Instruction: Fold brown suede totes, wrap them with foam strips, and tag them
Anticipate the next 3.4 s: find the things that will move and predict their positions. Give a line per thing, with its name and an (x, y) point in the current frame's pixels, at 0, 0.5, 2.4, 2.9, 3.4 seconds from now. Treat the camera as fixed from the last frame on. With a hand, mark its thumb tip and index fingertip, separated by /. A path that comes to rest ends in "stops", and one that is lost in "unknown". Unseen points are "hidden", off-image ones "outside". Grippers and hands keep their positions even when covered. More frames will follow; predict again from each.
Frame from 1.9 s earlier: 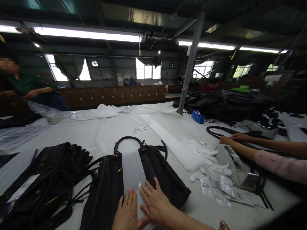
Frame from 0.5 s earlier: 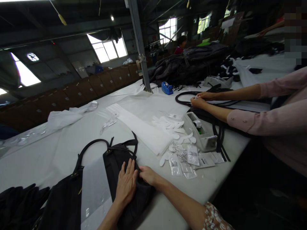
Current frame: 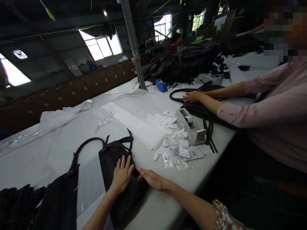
dark suede tote with white foam band: (91, 190) (89, 195) (98, 191) (86, 204) (77, 212)
left hand: (131, 168)/(132, 159) (133, 169)/(131, 158) outside outside outside
right hand: (140, 168)/(132, 172) (137, 180)/(137, 186) (126, 179)/(124, 165) (122, 181)/(121, 168) unknown

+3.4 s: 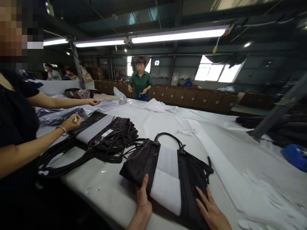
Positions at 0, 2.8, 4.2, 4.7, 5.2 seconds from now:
dark suede tote with white foam band: (167, 179) (168, 178) (178, 169) (181, 168) (184, 167)
small white handle tie: hidden hidden hidden (255, 160) (224, 156)
left hand: (145, 174)/(139, 171) (173, 193)/(172, 177) (170, 140)/(170, 137) unknown

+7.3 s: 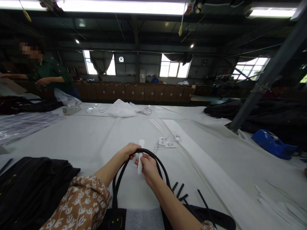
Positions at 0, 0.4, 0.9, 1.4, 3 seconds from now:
dark suede tote with white foam band: (146, 218) (148, 216) (147, 212) (148, 212) (156, 199)
small white handle tie: (141, 157) (145, 147) (147, 140) (149, 144) hidden
left hand: (142, 147)/(141, 151) (144, 145)/(142, 146) (147, 136)/(145, 137) (150, 137)/(147, 139) (146, 126)/(147, 128)
right hand: (140, 156)/(141, 155) (146, 151)/(146, 149) (146, 137)/(146, 140) (147, 137)/(149, 142) (147, 149)/(144, 145)

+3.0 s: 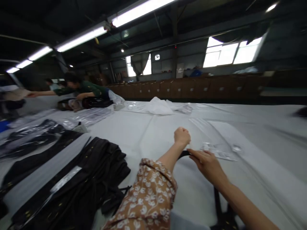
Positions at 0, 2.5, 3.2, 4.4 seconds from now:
dark suede tote with white foam band: (201, 220) hidden hidden outside
left hand: (186, 128)/(186, 131) outside outside outside

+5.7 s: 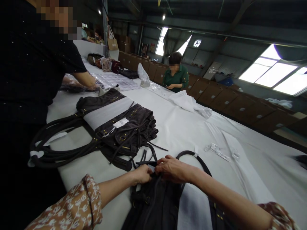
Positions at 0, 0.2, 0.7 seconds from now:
left hand: (152, 183)/(154, 179) (151, 180)/(152, 178) (154, 182)/(156, 167)
right hand: (162, 178)/(157, 178) (159, 178)/(159, 179) (151, 173)/(153, 167)

